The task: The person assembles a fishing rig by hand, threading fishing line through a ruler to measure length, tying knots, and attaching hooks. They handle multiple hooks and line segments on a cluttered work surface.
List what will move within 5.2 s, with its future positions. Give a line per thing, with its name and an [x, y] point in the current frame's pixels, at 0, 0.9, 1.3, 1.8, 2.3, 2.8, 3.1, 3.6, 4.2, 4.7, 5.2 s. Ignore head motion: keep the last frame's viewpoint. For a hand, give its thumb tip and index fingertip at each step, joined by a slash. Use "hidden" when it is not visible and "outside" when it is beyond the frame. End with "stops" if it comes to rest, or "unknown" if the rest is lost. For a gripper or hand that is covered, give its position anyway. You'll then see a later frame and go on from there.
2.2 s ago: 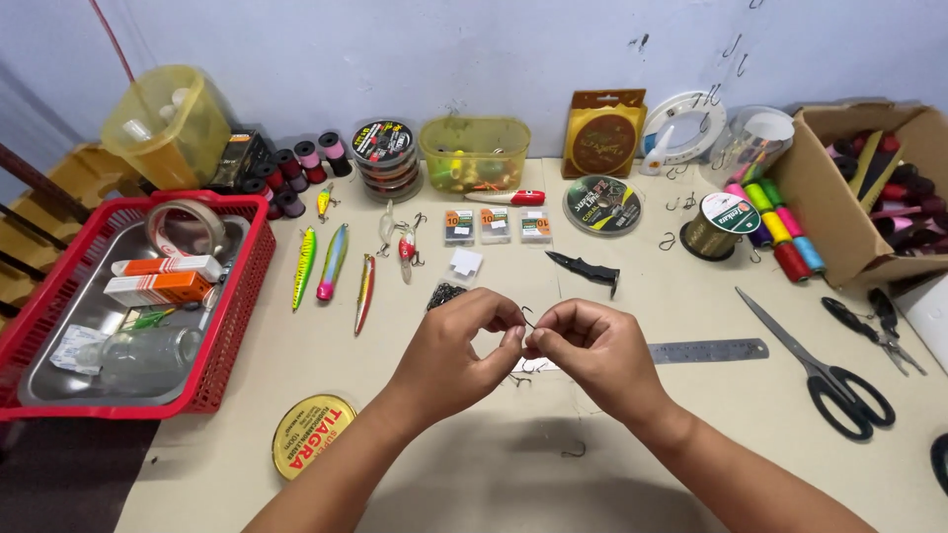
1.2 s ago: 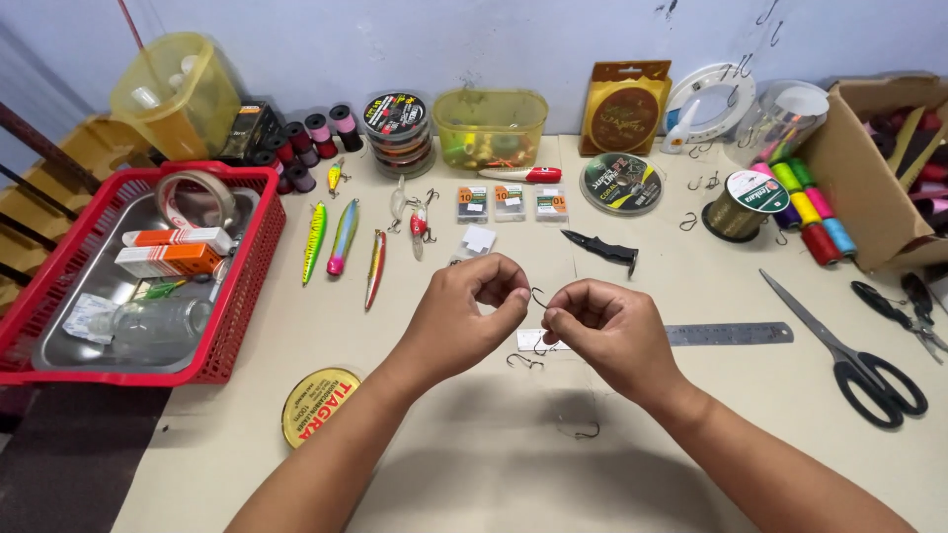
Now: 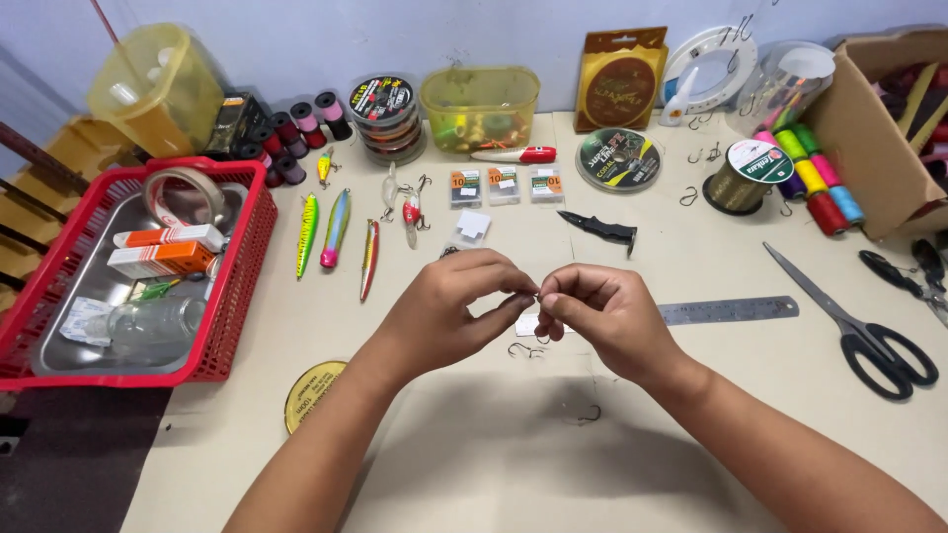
black fishing hook: [536, 298] [520, 277] [522, 279] [523, 288] [520, 293] [515, 286] [520, 290] [524, 294] [517, 289] stops
clear fishing line with tied hooks: [529, 349] [532, 352] [519, 347] [527, 352] [532, 351] [530, 348] [529, 348] [541, 370] [545, 382] [525, 382] [520, 378]
left hand: [525, 296]/[536, 290] [506, 274]/[513, 262] [512, 275]/[520, 264] [509, 291]/[513, 282] [504, 297]/[507, 294] [504, 295]/[515, 280] [500, 291]/[507, 284] [506, 292]/[509, 291] [502, 283]/[499, 286] [504, 280]/[507, 275] [501, 273]/[500, 275]
right hand: [545, 301]/[535, 306] [549, 296]/[543, 301] [534, 303]/[519, 291] [541, 295]/[529, 294] [543, 292]/[532, 289] [540, 293]/[530, 288] [541, 295]/[531, 290] [540, 297]/[526, 292] [532, 297]/[524, 294] [536, 305]/[525, 305] [542, 295]/[534, 269]

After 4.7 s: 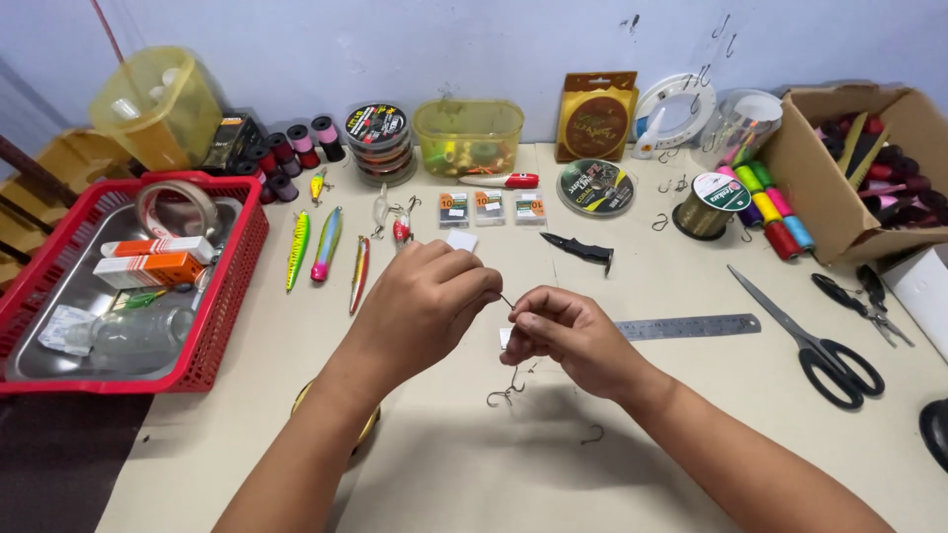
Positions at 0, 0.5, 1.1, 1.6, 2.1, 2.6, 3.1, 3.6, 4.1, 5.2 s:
black fishing hook: [505, 299] [505, 297] [537, 271] [552, 273] [569, 285] [589, 297] [596, 297] [597, 291] [594, 291] [614, 272]
clear fishing line with tied hooks: [511, 389] [507, 383] [545, 368] [562, 357] [555, 356] [554, 359] [554, 359] [556, 360] [564, 359] [564, 364]
left hand: [492, 292]/[496, 286] [490, 284]/[489, 286] [534, 287]/[525, 258] [532, 292]/[535, 294] [523, 300]/[529, 304] [525, 308]/[531, 310] [521, 310]/[529, 312] [533, 308]/[543, 293] [568, 299]/[574, 293] [555, 302]/[561, 299]
right hand: [521, 317]/[510, 317] [528, 306]/[519, 283] [540, 285]/[536, 280] [554, 273]/[545, 277] [577, 280]/[570, 287] [600, 294]/[596, 297] [606, 294]/[604, 298] [608, 285]/[604, 289] [599, 287]/[595, 288] [611, 278]/[602, 280]

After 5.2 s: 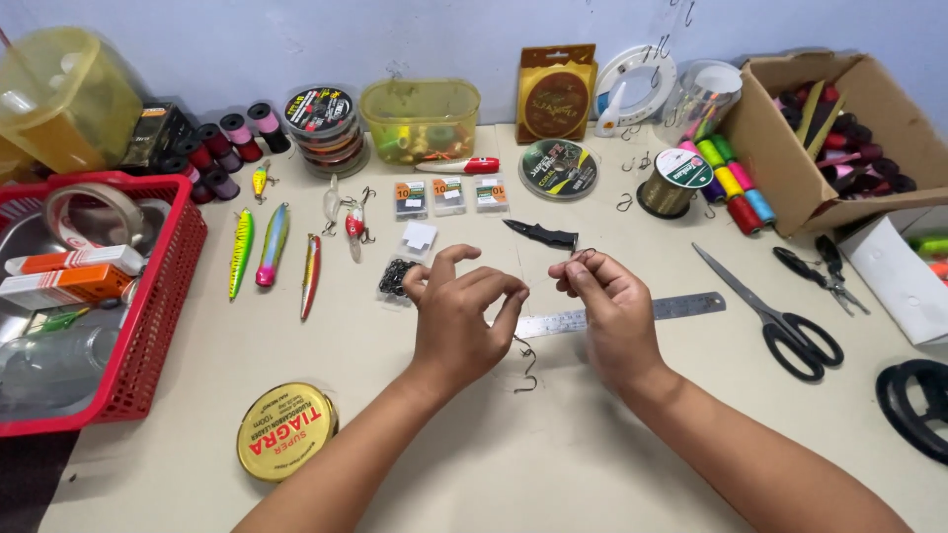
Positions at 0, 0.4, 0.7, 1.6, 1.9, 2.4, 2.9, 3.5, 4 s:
black fishing hook: [575, 259] [571, 254] [559, 263] [595, 254] [585, 250] [540, 281] [554, 267] [526, 300] [506, 311]
clear fishing line with tied hooks: [527, 358] [530, 360] [530, 363] [528, 369] [531, 363] [514, 337] [480, 350] [458, 368] [467, 381]
left hand: [515, 294]/[520, 290] [511, 305]/[517, 278] [528, 320]/[542, 253] [519, 297]/[527, 300] [522, 295]/[530, 294] [509, 295]/[517, 296] [471, 308]/[476, 313] [449, 329]/[454, 327] [494, 333]/[498, 306]
right hand: [572, 266]/[563, 268] [568, 262]/[560, 264] [555, 275]/[547, 279] [583, 262]/[574, 261] [577, 263]/[571, 262] [548, 286]/[541, 284] [550, 278]/[546, 279] [533, 309]/[526, 300] [509, 321]/[504, 316]

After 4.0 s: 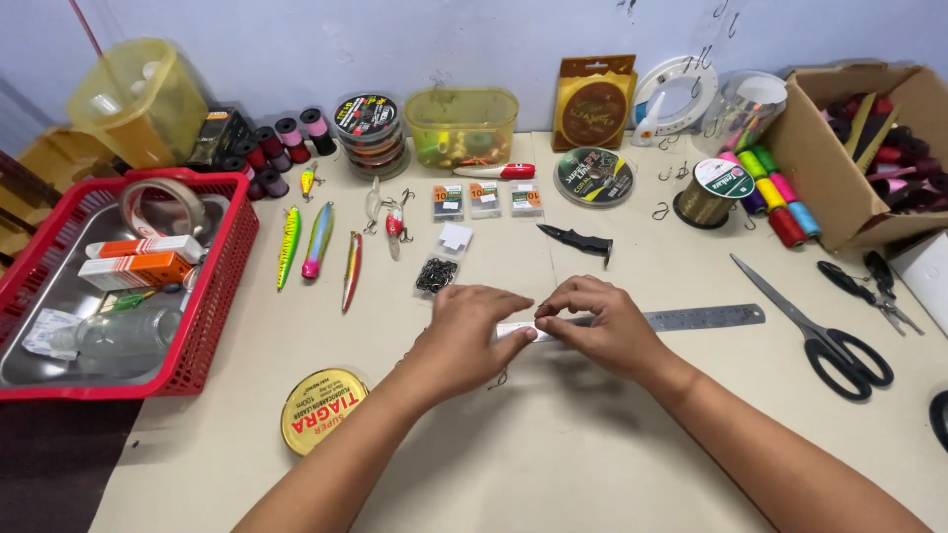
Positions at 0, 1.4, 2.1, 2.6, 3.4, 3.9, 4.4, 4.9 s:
black fishing hook: [539, 312] [537, 316] [540, 325] [541, 325] [542, 325] [546, 319] [589, 260] [570, 265]
clear fishing line with tied hooks: [499, 378] [496, 368] [497, 369] [498, 369] [499, 372] [501, 366] [507, 358] [507, 359]
left hand: [528, 332]/[532, 307] [527, 315]/[529, 312] [493, 329]/[488, 334] [490, 330]/[483, 336] [489, 329]/[484, 336] [491, 323]/[491, 322] [511, 234]/[520, 231] [522, 231]/[532, 231]
right hand: [542, 322]/[538, 317] [544, 320]/[538, 316] [545, 325]/[543, 321] [548, 325]/[547, 320] [547, 325]/[546, 321] [551, 317]/[548, 314] [582, 270]/[572, 230] [559, 249]/[547, 236]

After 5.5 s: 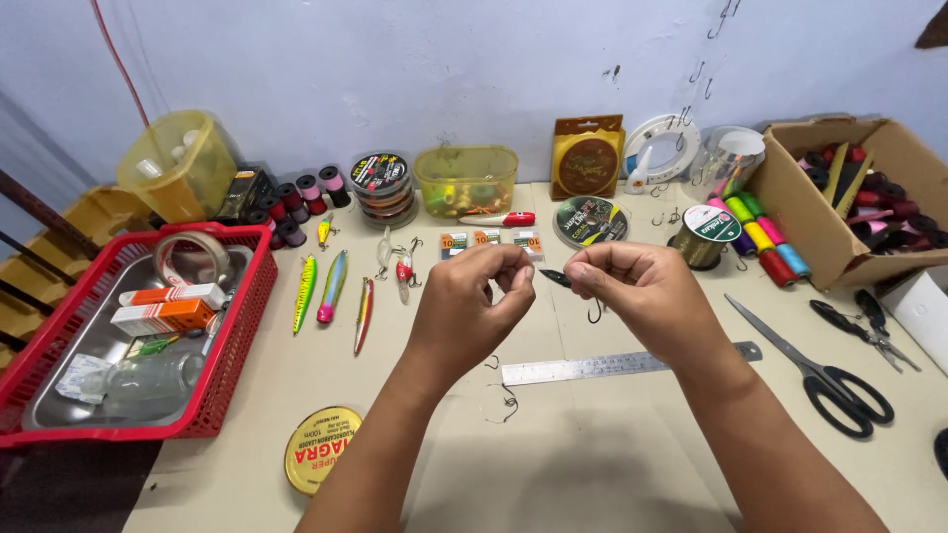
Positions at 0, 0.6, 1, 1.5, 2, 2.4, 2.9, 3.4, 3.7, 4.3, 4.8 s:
black fishing hook: [595, 311] [581, 305] [565, 314] [573, 308] [573, 324] [567, 286] [559, 241] [575, 248] [565, 264] [554, 284] [553, 297]
left hand: [526, 273]/[532, 269] [527, 267]/[530, 262] [534, 275]/[540, 268] [536, 277]/[554, 271] [554, 308]/[557, 305] [526, 269]/[529, 265] [553, 282]/[561, 276] [547, 279]/[559, 273] [544, 277]/[556, 272] [542, 289]/[549, 280] [549, 296]/[555, 289]
right hand: [573, 271]/[565, 272] [568, 263]/[562, 264] [552, 281]/[548, 277] [553, 283]/[551, 270] [564, 311]/[561, 293] [584, 263]/[580, 242] [577, 259]/[566, 238] [580, 269]/[581, 239] [577, 276]/[571, 251] [570, 277]/[553, 267] [567, 295]/[558, 299]

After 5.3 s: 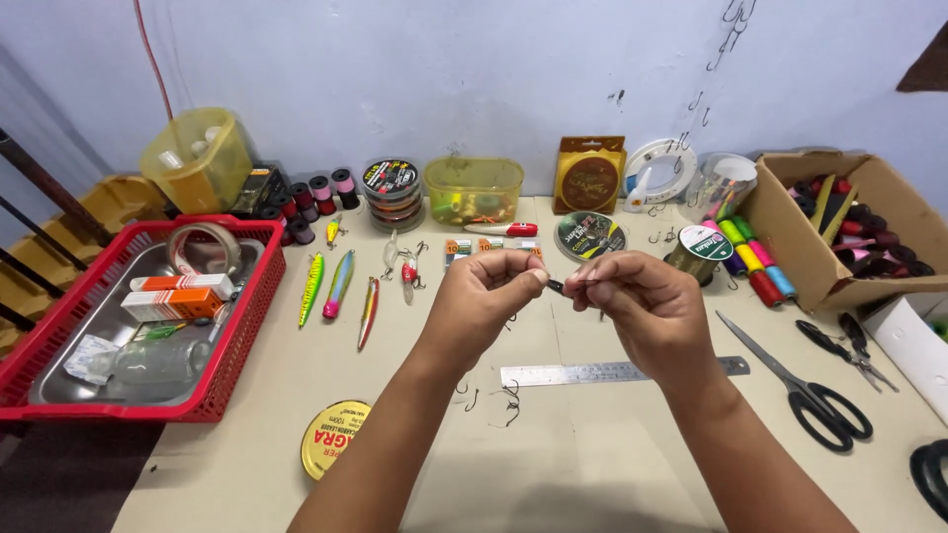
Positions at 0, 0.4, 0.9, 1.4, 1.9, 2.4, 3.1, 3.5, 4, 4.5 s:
black fishing hook: [572, 289] [564, 272] [549, 296] [545, 308] [568, 276] [564, 277] [563, 280] [561, 286] [560, 298] [561, 295]
left hand: [543, 279]/[547, 276] [543, 284]/[550, 281] [539, 290]/[548, 284] [542, 309]/[547, 308] [546, 288]/[549, 282] [545, 285]/[556, 280] [545, 286]/[556, 281] [551, 289]/[562, 286] [550, 298]/[556, 295] [553, 301]/[561, 301]
right hand: [593, 288]/[590, 283] [579, 273]/[578, 260] [561, 294]/[551, 285] [553, 313]/[538, 308] [585, 273]/[582, 262] [573, 281]/[574, 264] [570, 287]/[564, 277] [573, 300]/[562, 290] [580, 291]/[566, 280] [575, 301]/[567, 296]

